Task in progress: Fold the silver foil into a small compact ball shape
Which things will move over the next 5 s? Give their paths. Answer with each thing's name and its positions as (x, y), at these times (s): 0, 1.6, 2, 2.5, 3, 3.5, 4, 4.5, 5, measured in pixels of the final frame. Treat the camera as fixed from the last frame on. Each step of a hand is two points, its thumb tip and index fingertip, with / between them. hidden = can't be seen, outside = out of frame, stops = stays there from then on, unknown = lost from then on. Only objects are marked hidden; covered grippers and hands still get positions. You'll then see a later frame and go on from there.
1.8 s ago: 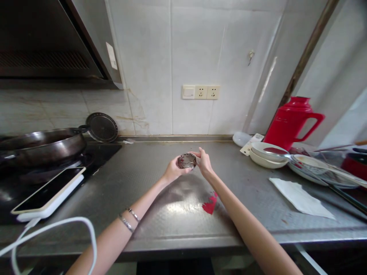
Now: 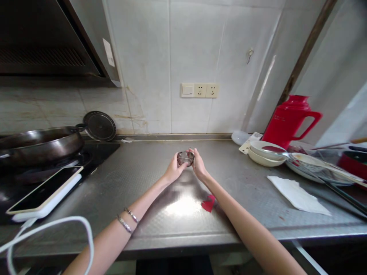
left hand: (189, 164)/(184, 154) (186, 164)/(176, 154) (188, 166)/(182, 155) (186, 165)/(176, 154) (187, 165)/(177, 153) (188, 166)/(179, 153) (188, 164)/(179, 153) (190, 167)/(182, 155) (197, 175)/(188, 157)
right hand: (195, 148)/(187, 149) (187, 152)/(179, 153) (194, 149)/(185, 151) (192, 149)/(180, 151) (187, 152)/(185, 154) (190, 154)/(187, 155) (191, 154)/(189, 153) (191, 155)/(190, 157) (192, 152)/(189, 155)

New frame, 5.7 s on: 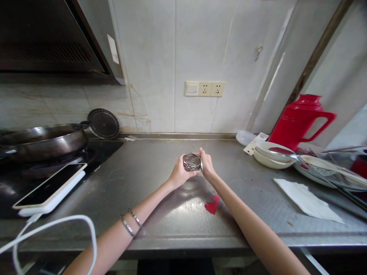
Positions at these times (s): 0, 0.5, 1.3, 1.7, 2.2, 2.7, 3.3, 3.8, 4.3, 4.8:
left hand: (200, 173)/(190, 156) (198, 170)/(188, 157) (196, 166)/(189, 158) (196, 164)/(190, 155) (197, 166)/(189, 156) (194, 162)/(188, 152) (197, 167)/(187, 155) (196, 166)/(191, 153) (196, 166)/(186, 153) (194, 163)/(189, 153)
right hand: (199, 147)/(191, 154) (198, 148)/(187, 150) (199, 148)/(188, 148) (201, 147)/(192, 146) (202, 146)/(191, 146) (203, 147)/(193, 146) (199, 148)/(191, 146) (204, 145)/(193, 146) (198, 147)/(189, 147) (203, 147)/(196, 146)

